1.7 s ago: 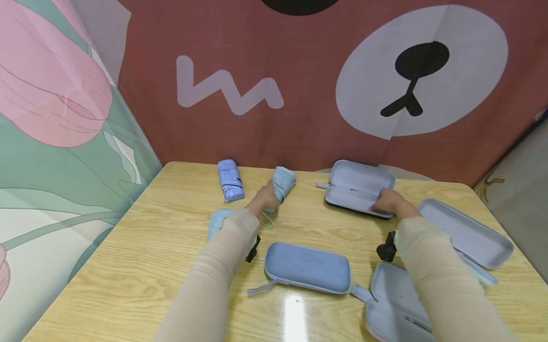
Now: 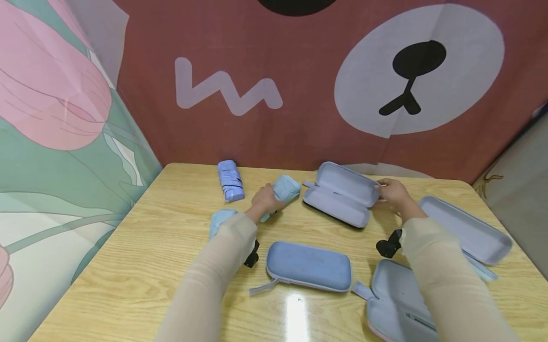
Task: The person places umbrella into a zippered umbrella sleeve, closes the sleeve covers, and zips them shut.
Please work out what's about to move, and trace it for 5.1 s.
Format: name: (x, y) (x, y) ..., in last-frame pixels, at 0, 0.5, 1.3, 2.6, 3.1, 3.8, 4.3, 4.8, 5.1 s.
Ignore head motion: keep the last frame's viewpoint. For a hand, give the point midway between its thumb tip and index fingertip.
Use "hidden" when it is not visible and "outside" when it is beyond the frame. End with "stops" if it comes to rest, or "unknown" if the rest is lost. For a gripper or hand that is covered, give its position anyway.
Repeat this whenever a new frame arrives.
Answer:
light blue folded umbrella: (280, 196) (286, 193) (300, 201) (315, 213) (316, 217) (314, 217) (312, 217) (308, 216) (310, 221)
black zippered case with grey lining: (342, 195) (338, 195) (331, 200) (316, 204) (314, 205) stops
left hand: (280, 196) (285, 193) (298, 200) (313, 209) (316, 213) (314, 214) (301, 211) (286, 209) (280, 209)
right hand: (379, 184) (377, 183) (365, 184) (347, 185) stops

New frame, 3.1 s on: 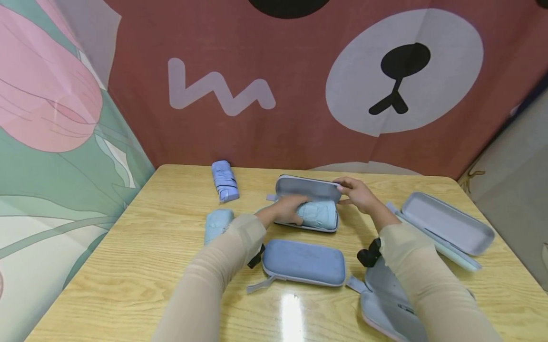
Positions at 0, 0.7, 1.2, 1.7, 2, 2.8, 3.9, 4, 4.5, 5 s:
left hand: (310, 211) (308, 211) (295, 209) (280, 207) (275, 207) (278, 212) (277, 210) (277, 210) (276, 204) (278, 205)
right hand: (338, 184) (336, 182) (335, 185) (337, 185) (337, 186) (336, 188) (333, 196) (332, 196) (333, 199) (332, 202)

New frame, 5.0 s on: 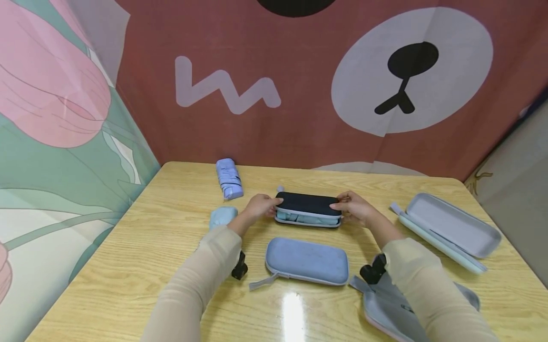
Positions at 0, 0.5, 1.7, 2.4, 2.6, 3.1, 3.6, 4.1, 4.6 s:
left hand: (282, 204) (282, 208) (281, 211) (292, 204) (297, 209) stops
right hand: (336, 201) (336, 203) (335, 208) (334, 211) (334, 214) (330, 204) (320, 201) (319, 200) (310, 197)

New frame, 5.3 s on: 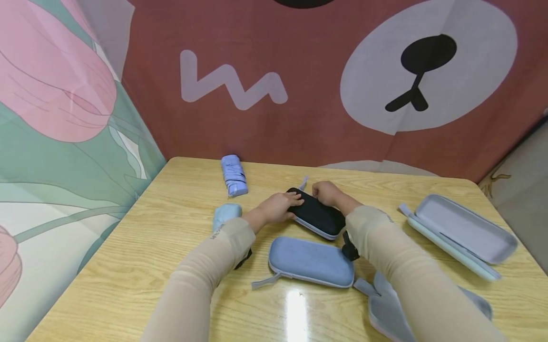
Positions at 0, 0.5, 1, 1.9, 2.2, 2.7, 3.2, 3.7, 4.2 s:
black zippered case with grey lining: (315, 214) (315, 214) (317, 215) (313, 214) (307, 211) (304, 209) (302, 203) stops
right hand: (319, 196) (333, 203) unknown

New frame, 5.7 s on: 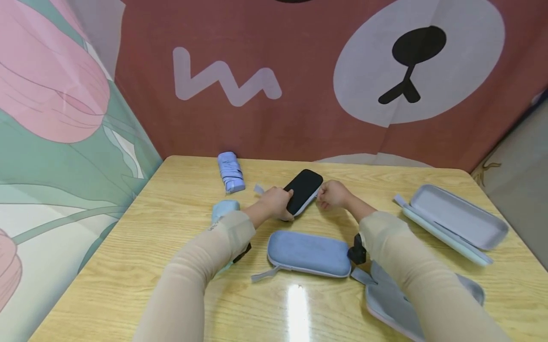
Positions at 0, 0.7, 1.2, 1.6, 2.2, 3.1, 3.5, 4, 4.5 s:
black zippered case with grey lining: (301, 194) (301, 195) (301, 194) (300, 190) (299, 189) (297, 199) (296, 203) (294, 205) (286, 209)
left hand: (296, 205) (295, 207) (299, 207) (302, 202) (309, 204) (314, 207) (302, 206) (300, 204) (294, 208)
right hand: (322, 200) (324, 196) (321, 198) (320, 204) (321, 209) (330, 209) (330, 208) (334, 208) (328, 218)

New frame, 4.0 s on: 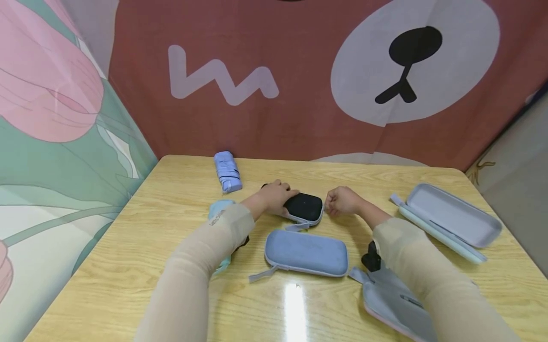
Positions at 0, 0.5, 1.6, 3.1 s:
black zippered case with grey lining: (291, 204) (283, 208) (271, 219) (271, 220)
left hand: (297, 203) (292, 208) (282, 219) (247, 186)
right hand: (331, 208) (325, 217) (310, 229) (385, 187)

